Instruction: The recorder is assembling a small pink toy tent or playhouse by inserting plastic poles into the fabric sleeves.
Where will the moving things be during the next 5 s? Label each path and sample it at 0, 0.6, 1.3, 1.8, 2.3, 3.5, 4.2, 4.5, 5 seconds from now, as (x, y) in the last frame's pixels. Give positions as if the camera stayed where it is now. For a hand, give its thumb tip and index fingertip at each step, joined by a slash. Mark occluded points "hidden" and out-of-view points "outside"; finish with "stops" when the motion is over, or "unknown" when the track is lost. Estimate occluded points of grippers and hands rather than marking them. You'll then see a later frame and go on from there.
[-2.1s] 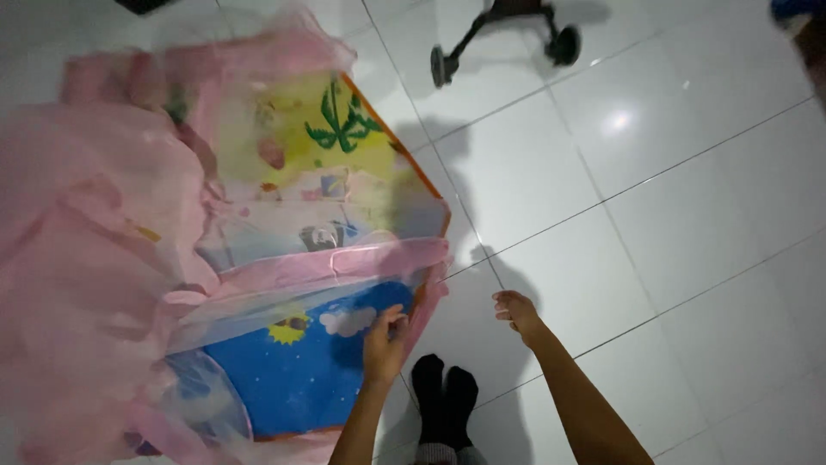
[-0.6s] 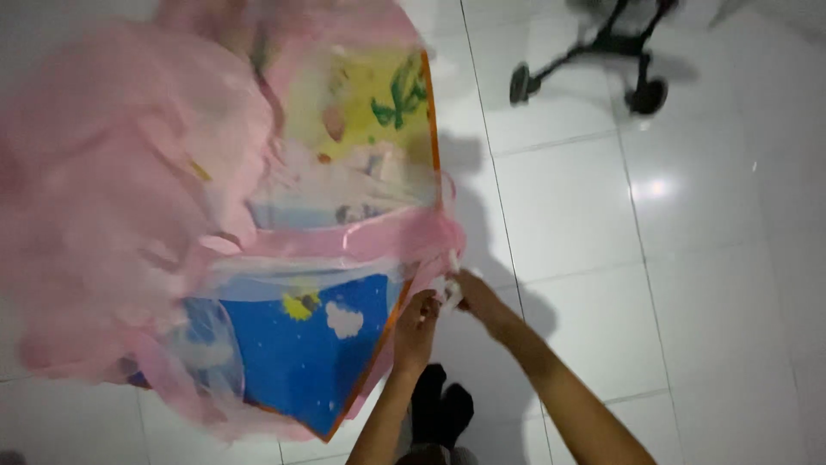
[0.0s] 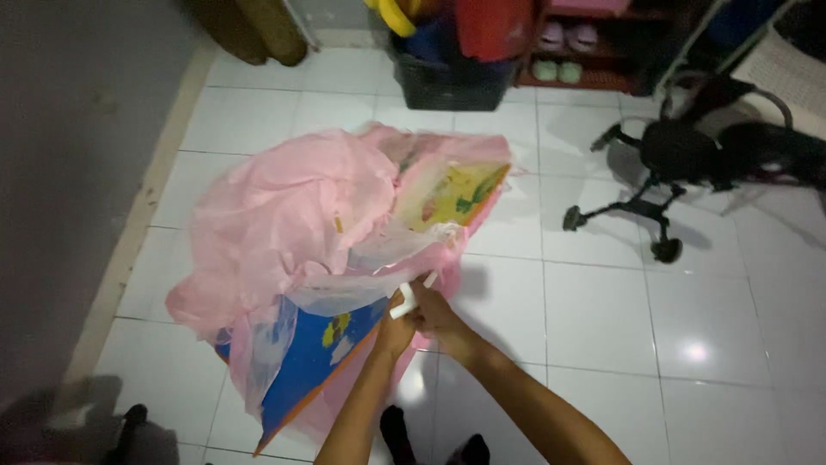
pink fabric play tent: (336, 258) (309, 256) (315, 245) (291, 256) (313, 229) (303, 258) (302, 257) (303, 255) (303, 267)
white pole with Y connector: (416, 292) (350, 239) (210, 247) (98, 297) (151, 253) outside hidden hidden hidden
left hand: (425, 307)/(421, 283) (356, 238)/(366, 245) (221, 232)/(257, 247) (55, 275)/(111, 299) (252, 251)/(181, 271) (385, 225)/(366, 232) (396, 217)/(379, 205) (396, 220)/(387, 224) (392, 209)/(388, 223)
right hand: (409, 284)/(398, 290) (440, 227)/(445, 233) (355, 255)/(355, 229) (374, 258)/(373, 244) (361, 239)/(375, 232) (419, 185)/(415, 160) (394, 177)/(406, 178) (384, 189)/(393, 167) (375, 186)/(384, 196)

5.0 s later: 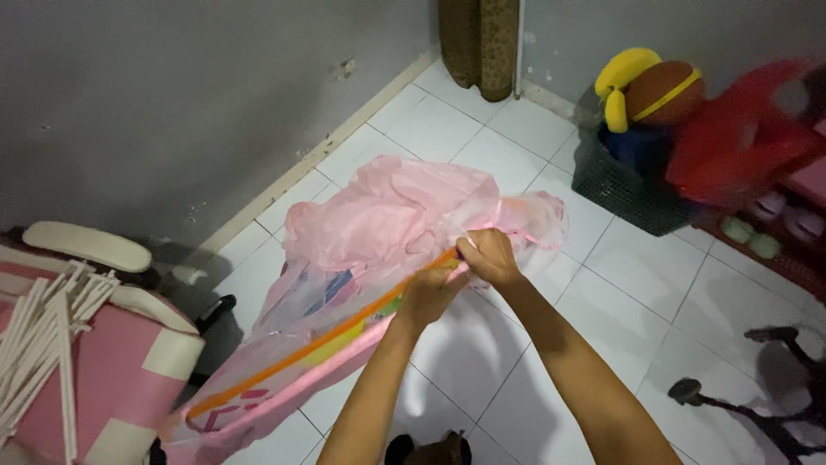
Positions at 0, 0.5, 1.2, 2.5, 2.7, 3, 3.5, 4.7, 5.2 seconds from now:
pink fabric play tent: (374, 278) (374, 282) (366, 285) (368, 282) (366, 286) (366, 282) (364, 282) stops
white pole with Y connector: hidden hidden hidden hidden (141, 462) (148, 460) (148, 463) (134, 390) (139, 413)
left hand: (463, 269)/(455, 277) (445, 269)/(428, 278) (434, 271)/(431, 254) (449, 268)/(438, 271) (447, 274)/(442, 278) (454, 268)/(467, 269) (465, 269)/(463, 246) (433, 267)/(436, 265) (453, 273)/(442, 280)
right hand: (459, 243)/(463, 253) (446, 230)/(454, 244) (460, 242)/(460, 245) (457, 214)/(465, 237) (455, 230)/(460, 236) (462, 228)/(465, 227) (474, 209)/(476, 241) (456, 254)/(462, 251) (449, 235)/(452, 237)

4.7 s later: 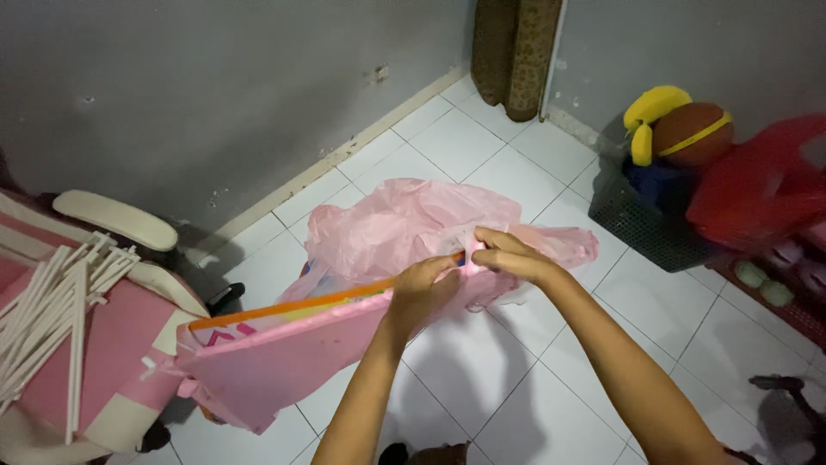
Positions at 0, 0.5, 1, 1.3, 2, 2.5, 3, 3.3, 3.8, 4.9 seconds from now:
pink fabric play tent: (381, 287) (379, 287) (376, 291) (380, 288) (380, 287) (383, 290) (379, 293) (395, 270) (392, 280) (388, 284)
white pole with Y connector: (157, 368) (160, 392) (162, 398) (164, 395) (166, 425) (180, 392) (191, 364) (197, 349) (179, 388) (172, 390)
left hand: (454, 273)/(456, 272) (472, 281)/(460, 288) (480, 282)/(465, 279) (488, 281)/(479, 283) (491, 265)/(481, 259) (473, 270)/(473, 261) (459, 264)/(477, 255) (438, 275)/(433, 277) (459, 281)/(449, 283) (464, 277)/(460, 269)
right hand: (476, 263)/(481, 261) (470, 244)/(472, 246) (472, 259)/(478, 248) (485, 243)/(494, 236) (477, 214)/(479, 233) (475, 221)/(479, 236) (474, 227)/(473, 231) (539, 194)/(540, 211) (511, 213)/(530, 230) (481, 282)/(461, 261)

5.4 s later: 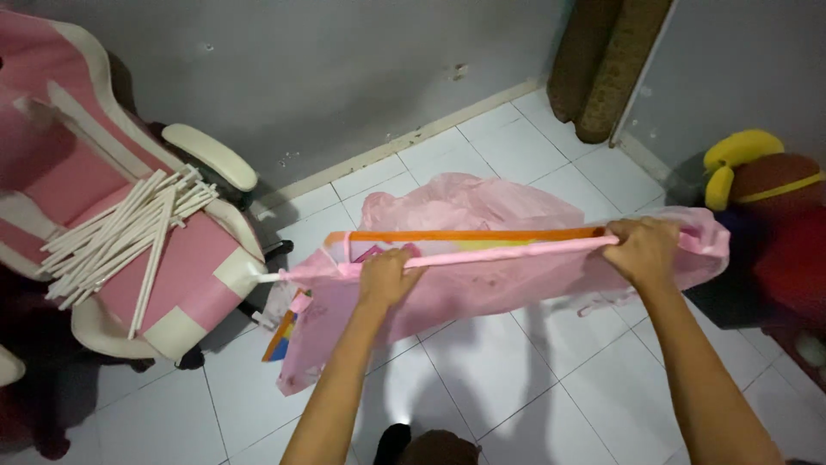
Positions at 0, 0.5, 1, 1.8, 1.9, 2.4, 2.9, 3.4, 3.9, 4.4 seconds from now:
pink fabric play tent: (465, 265) (479, 276) (456, 271) (450, 272) (448, 272) (431, 261) (430, 256) (418, 246) (415, 244) (415, 251)
white pole with Y connector: (284, 276) (330, 214) (375, 205) (397, 199) (396, 196) (383, 181) (344, 175) (348, 174) (338, 168) (340, 173)
left hand: (426, 265)/(415, 255) (466, 258)/(463, 241) (381, 209)/(385, 208) (374, 170)/(387, 177) (374, 168)/(386, 175) (420, 219)/(431, 229) (377, 198)/(386, 208) (376, 196)/(387, 206) (372, 187)/(381, 196) (414, 257)/(411, 254)
right hand: (606, 242)/(603, 237) (482, 267)/(485, 259) (504, 284)/(506, 281) (462, 297)/(473, 284) (448, 289)/(461, 271) (461, 283)/(474, 277) (469, 298)/(476, 292) (470, 293)/(473, 288) (475, 276)/(479, 274) (483, 269)/(485, 269)

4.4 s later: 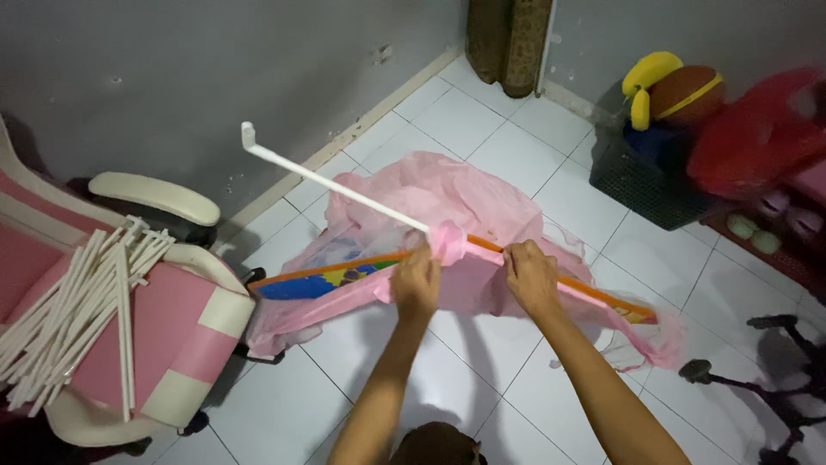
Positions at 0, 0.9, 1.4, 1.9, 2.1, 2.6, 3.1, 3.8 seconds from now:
pink fabric play tent: (439, 252) (447, 246) (443, 248) (448, 242) (447, 248) (443, 261) (359, 249) (359, 249)
white pole with Y connector: (338, 189) (348, 186) (361, 178) (339, 167) (342, 165) (190, 137) (245, 168) (232, 238)
straight white pole: hidden hidden hidden hidden hidden (428, 239) (486, 221) (442, 295)
left hand: (437, 258)/(431, 256) (446, 251)/(450, 242) (465, 272)/(467, 260) (428, 222)/(439, 230) (425, 218)/(434, 230) (305, 176)/(319, 189) (364, 186)/(380, 193) (301, 249)/(327, 257)
right hand: (507, 254)/(507, 253) (500, 258)/(501, 255) (433, 244)/(431, 247) (467, 260)/(464, 249) (475, 256)/(478, 254) (515, 268)/(520, 278) (468, 244)/(478, 241) (427, 299)/(431, 303)

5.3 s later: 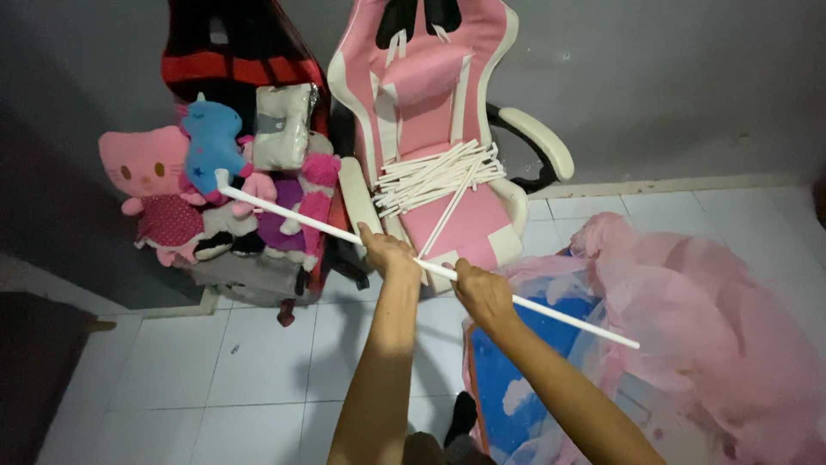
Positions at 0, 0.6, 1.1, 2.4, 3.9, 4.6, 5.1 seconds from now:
white pole with Y connector: (316, 225) (377, 165) (404, 116) (420, 104) (414, 105) (493, 175) (416, 175)
straight white pole: (536, 307) (561, 275) (541, 237) (520, 272) (546, 277) (517, 162) (428, 177)
left hand: (359, 219)/(381, 246) (391, 166)/(416, 194) (428, 138)/(447, 161) (429, 129)/(447, 154) (424, 126)/(438, 150) (474, 196)/(470, 204) (398, 189)/(389, 190)
right hand: (451, 271)/(466, 275) (476, 238)/(492, 244) (504, 217)/(517, 228) (466, 209)/(478, 223) (527, 251)/(530, 271) (557, 124)/(540, 140) (465, 173)/(462, 185)

